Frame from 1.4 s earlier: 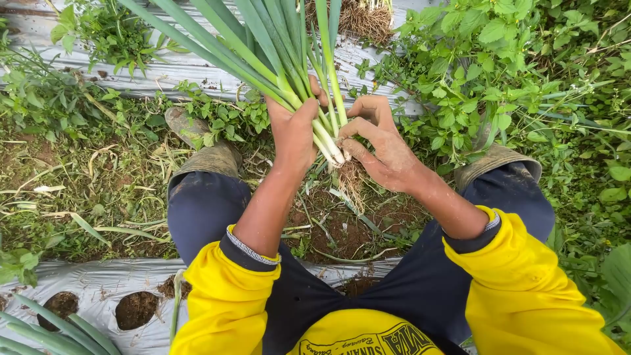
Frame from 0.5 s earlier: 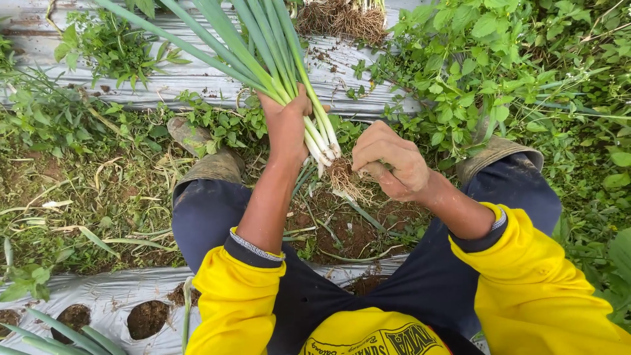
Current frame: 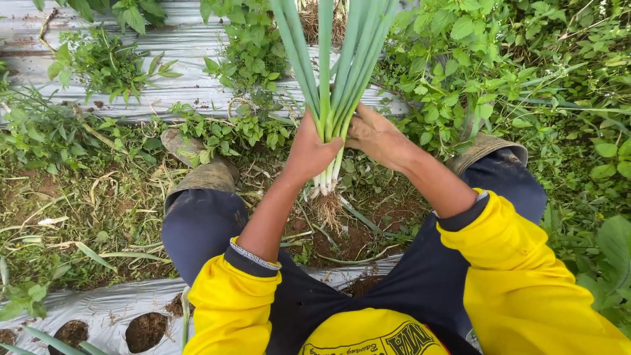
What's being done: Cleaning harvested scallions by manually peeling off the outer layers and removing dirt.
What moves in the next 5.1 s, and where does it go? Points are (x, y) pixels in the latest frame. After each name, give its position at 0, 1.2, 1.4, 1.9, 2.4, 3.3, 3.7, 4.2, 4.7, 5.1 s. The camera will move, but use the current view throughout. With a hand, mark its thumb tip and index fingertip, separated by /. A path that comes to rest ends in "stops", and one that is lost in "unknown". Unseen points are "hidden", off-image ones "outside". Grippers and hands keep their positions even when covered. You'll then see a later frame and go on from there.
thick scallion bunch: (330, 99) (337, 102) (338, 103) (290, 103) (146, 183) outside outside outside outside outside
left hand: (335, 144)/(325, 96) (333, 155)/(325, 135) (333, 156)/(324, 133) (305, 139)/(286, 110) (188, 160)/(149, 149) outside outside outside (254, 132)/(243, 110) (303, 146)/(299, 120)
right hand: (352, 124)/(336, 95) (392, 90)/(392, 82) (393, 86)/(397, 76) (493, 46)/(499, 44) (370, 174)/(363, 147) (354, 172)/(356, 168) (357, 171)/(358, 166) (352, 166)/(349, 163) (350, 135)/(344, 140) (335, 88)/(336, 83)

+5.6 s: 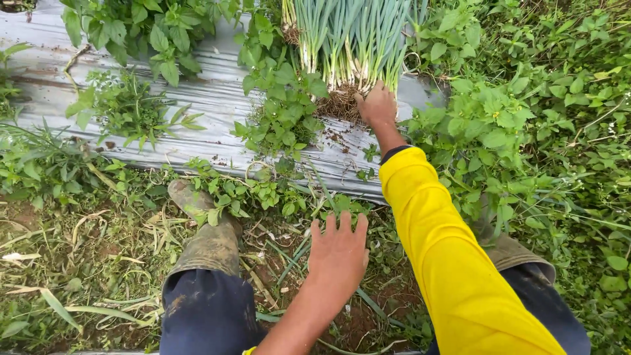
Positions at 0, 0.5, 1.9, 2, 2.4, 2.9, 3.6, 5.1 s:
thin scallion bunch: (387, 54) (390, 48) (339, 224) (344, 227) (356, 231) (353, 231) (318, 233) (343, 234)
left hand: (361, 251)/(356, 216) (355, 254)/(346, 217) (366, 226)/(375, 217) (370, 229)/(377, 220) (396, 244)/(391, 227) (401, 243)/(395, 223) (351, 223)/(358, 216) (353, 218)/(355, 214)
right hand: (357, 95)/(377, 87) (372, 83)/(388, 78) (394, 269)/(395, 240) (405, 259)/(402, 246) (387, 264)/(398, 250) (399, 250)/(400, 249) (451, 210)/(449, 216) (397, 317)/(387, 313)

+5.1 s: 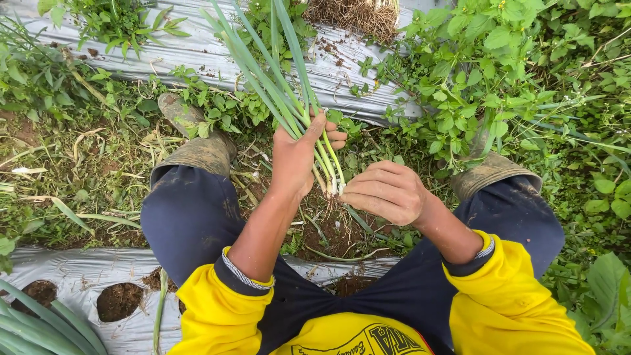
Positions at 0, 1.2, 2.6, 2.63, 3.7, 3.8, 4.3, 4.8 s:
thin scallion bunch: (294, 108) (280, 98) (317, 114) (317, 114) (308, 114) (307, 112) (293, 112) (285, 103)
left hand: (319, 119)/(322, 116) (314, 125)/(304, 93) (354, 140)/(353, 130) (355, 139)/(354, 131) (360, 138)/(344, 142) (356, 134)/(343, 138) (337, 126)/(323, 114) (331, 118)/(318, 105)
right hand: (350, 199)/(342, 198) (351, 170)/(356, 157) (361, 153)/(361, 148) (361, 153)/(360, 149) (355, 153)/(358, 155) (352, 155)/(356, 156) (361, 152)/(366, 153) (380, 130)/(387, 119)

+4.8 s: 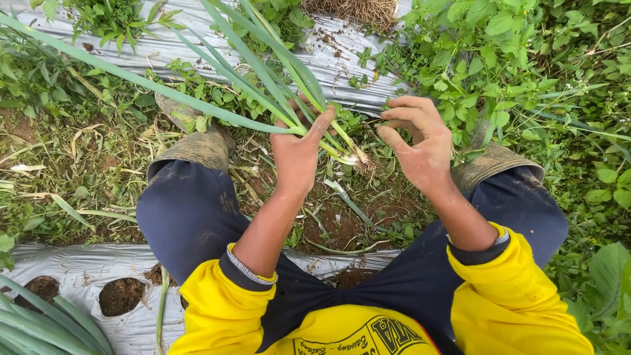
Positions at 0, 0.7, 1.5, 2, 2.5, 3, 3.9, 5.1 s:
thin scallion bunch: (281, 99) (266, 103) (292, 110) (296, 110) (297, 109) (297, 110) (290, 108) (245, 108)
left hand: (328, 113)/(315, 100) (321, 109)/(311, 93) (347, 135)/(346, 120) (353, 143)/(351, 130) (351, 143)/(350, 131) (346, 136)/(348, 123) (342, 129)/(341, 114) (289, 110)/(289, 96)
right hand: (378, 125)/(385, 113) (380, 137)/(379, 132) (361, 155)/(361, 152) (370, 149)/(364, 153) (368, 153)/(360, 151) (367, 161)/(363, 167) (358, 165)/(360, 155) (429, 98)/(431, 93)

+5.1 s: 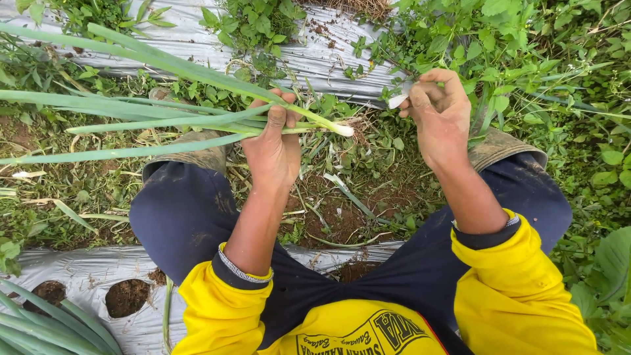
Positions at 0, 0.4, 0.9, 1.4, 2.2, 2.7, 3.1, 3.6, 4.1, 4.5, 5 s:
thin scallion bunch: (232, 106) (255, 105) (241, 103) (283, 95) (291, 92) (299, 91) (309, 90) (299, 90) (279, 96) (257, 88) (282, 75)
left hand: (276, 106)/(276, 92) (310, 114)/(309, 97) (279, 96)/(280, 84) (332, 114)/(328, 96) (332, 126)/(332, 103) (347, 132)/(319, 90) (353, 137)/(345, 106) (345, 131)/(339, 98) (325, 118)/(315, 90) (307, 113)/(293, 83) (327, 114)/(305, 84)
right hand: (418, 87)/(419, 81) (363, 136)/(358, 136) (399, 99)/(394, 118) (351, 151)/(357, 124) (366, 131)/(358, 132) (355, 138)/(356, 124) (361, 136)/(359, 133) (378, 118)/(375, 121) (424, 90)/(414, 98) (432, 79)/(433, 76) (355, 143)/(353, 119)

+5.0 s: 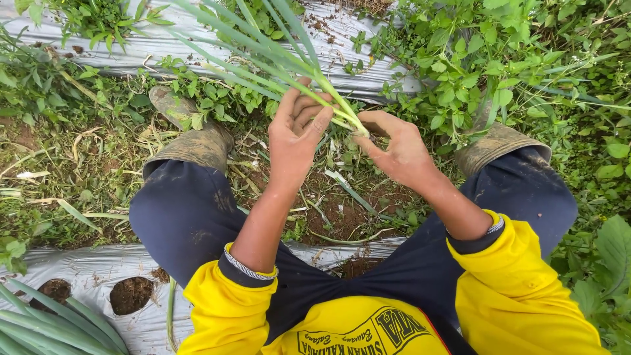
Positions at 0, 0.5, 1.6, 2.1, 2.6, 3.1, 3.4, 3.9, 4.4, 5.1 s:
thin scallion bunch: (286, 71) (293, 80) (283, 96) (284, 99) (270, 94) (275, 92) (274, 88) (257, 92) (273, 116) (279, 112)
left hand: (331, 111)/(309, 80) (353, 118)/(341, 97) (342, 123)/(350, 127) (340, 124)/(349, 130) (324, 115)/(336, 112) (332, 114)/(326, 112) (332, 115)/(327, 109) (320, 107)/(319, 101) (340, 124)/(339, 100) (346, 133)/(339, 99)
right hand: (358, 141)/(356, 116) (366, 138)/(352, 127) (348, 142)/(346, 134) (355, 130)/(356, 132) (361, 135)/(366, 118) (365, 140)/(358, 141) (360, 160)/(354, 160) (363, 140)/(356, 145) (356, 139)/(356, 130) (363, 132)/(363, 133)

